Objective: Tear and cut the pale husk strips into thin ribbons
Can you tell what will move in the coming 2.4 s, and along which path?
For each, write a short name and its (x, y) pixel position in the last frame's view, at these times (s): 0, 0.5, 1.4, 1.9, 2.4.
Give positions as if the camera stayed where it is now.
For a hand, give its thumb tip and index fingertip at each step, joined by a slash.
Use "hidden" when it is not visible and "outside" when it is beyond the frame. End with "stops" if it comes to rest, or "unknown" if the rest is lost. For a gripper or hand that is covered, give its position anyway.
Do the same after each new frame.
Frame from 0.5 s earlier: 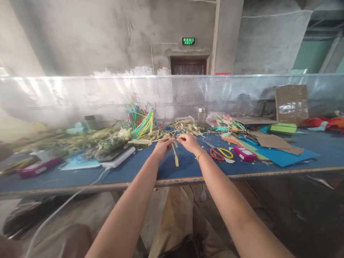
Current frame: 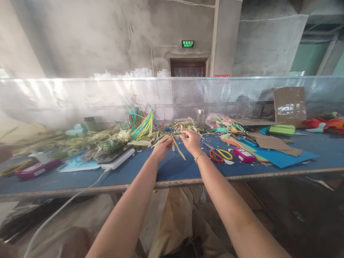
right hand: (181, 136)/(181, 134) (166, 144)/(168, 148) (170, 149)/(172, 152) (169, 150)/(172, 154) (177, 139)/(175, 139)

